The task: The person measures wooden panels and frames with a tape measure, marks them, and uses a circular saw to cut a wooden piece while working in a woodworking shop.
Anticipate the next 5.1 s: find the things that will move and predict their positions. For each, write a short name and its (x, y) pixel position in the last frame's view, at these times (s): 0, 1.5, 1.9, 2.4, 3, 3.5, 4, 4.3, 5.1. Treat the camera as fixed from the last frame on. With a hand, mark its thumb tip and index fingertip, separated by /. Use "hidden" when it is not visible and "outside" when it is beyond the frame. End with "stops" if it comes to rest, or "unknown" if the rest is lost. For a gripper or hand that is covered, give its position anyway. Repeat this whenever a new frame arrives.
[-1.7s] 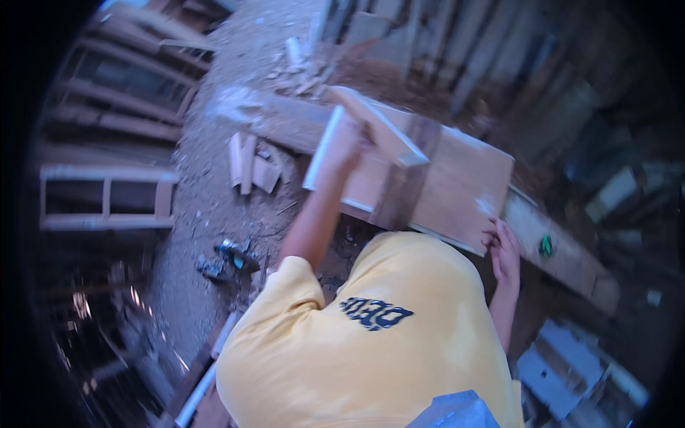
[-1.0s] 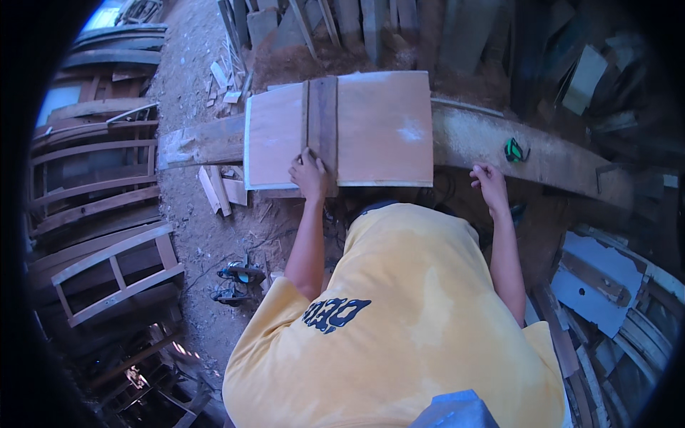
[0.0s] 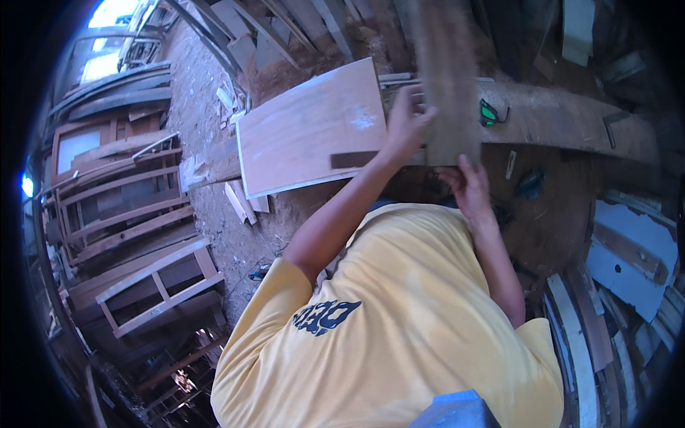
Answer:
large plywood panel: (310, 126) (310, 126) (310, 126) (299, 134) (222, 140) (248, 126) (195, 122) (170, 139) (186, 124)
dark wooden plank: (449, 80) (561, 122) (566, 123) stops
narrow wood strip: (359, 159) (521, 161) stops
left hand: (436, 110)/(424, 89) (348, 240)/(346, 239) (338, 214)/(336, 212) (328, 227)/(329, 227) (283, 192)/(300, 187) (238, 188)/(246, 168) (217, 182)/(209, 183) (165, 184)/(165, 182) (151, 176)/(152, 173)
right hand: (461, 159)/(454, 150) (553, 155)/(557, 159) (424, 126)/(430, 118) (405, 113)/(405, 118) (321, 66)/(333, 74) (214, 116)/(222, 114) (143, 143)/(151, 131) (172, 158)/(176, 144) (584, 148)/(585, 147)

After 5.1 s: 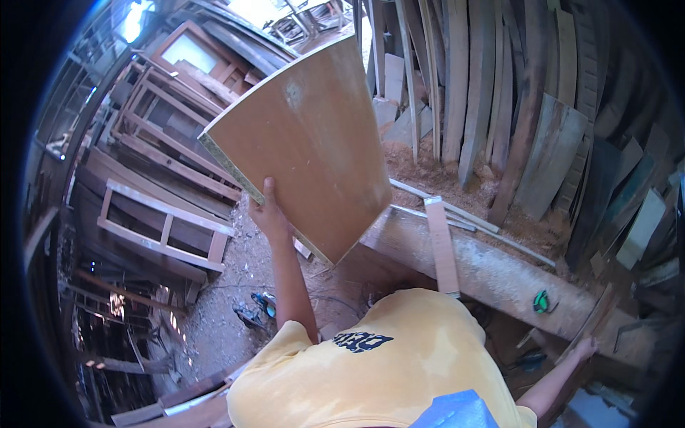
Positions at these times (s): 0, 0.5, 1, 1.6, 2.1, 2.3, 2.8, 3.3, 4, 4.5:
large plywood panel: (310, 150) (323, 159) (307, 173) (336, 161) (346, 156) (345, 157) (346, 150) (346, 146) stops
metal try square: (622, 333) (627, 328) (620, 274) (517, 94) (352, 62) (347, 64) (347, 51) (383, 31) (397, 40) (393, 46)
left hand: (268, 178)/(265, 174) (276, 185)/(277, 171) (239, 204)/(243, 187) (248, 189)/(259, 180) (253, 181)/(264, 172) (253, 180)/(266, 170) (253, 174)/(266, 167) (251, 164)/(268, 158) (253, 159)/(268, 155) (253, 157)/(269, 152)
right hand: (593, 337)/(594, 337) (613, 337)/(622, 339) (618, 311)/(627, 314) (551, 139)/(554, 129) (409, 66)/(409, 53) (405, 65)/(401, 51) (405, 58)/(410, 41) (405, 47)/(406, 31) (398, 45)/(403, 25) (397, 46)/(403, 26)

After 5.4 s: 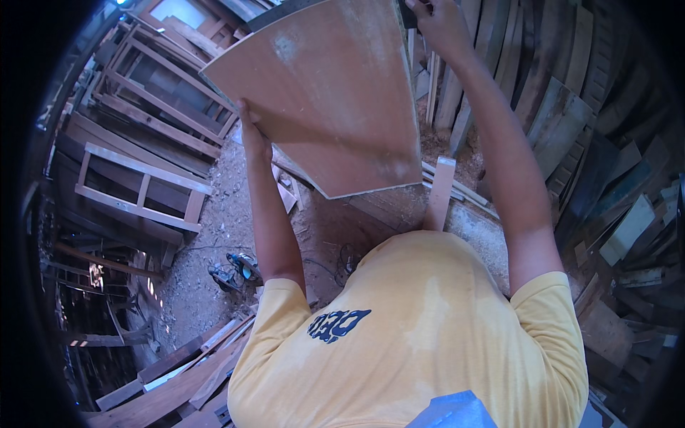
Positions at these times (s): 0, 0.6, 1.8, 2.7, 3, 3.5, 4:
metal try square: (294, 7) (284, 5) outside (417, 38) (413, 17) (461, 35) (424, 4)
left hand: (240, 102)/(251, 100) (239, 108)/(255, 104) (238, 115)/(250, 110) (227, 131)/(237, 120) (229, 134)/(239, 124) (233, 132)/(243, 122) (233, 132)/(245, 122)
right hand: outside outside outside (419, 79)/(431, 53) (413, 45)/(416, 25) (455, 33)/(460, 16) (447, 30)/(455, 24)

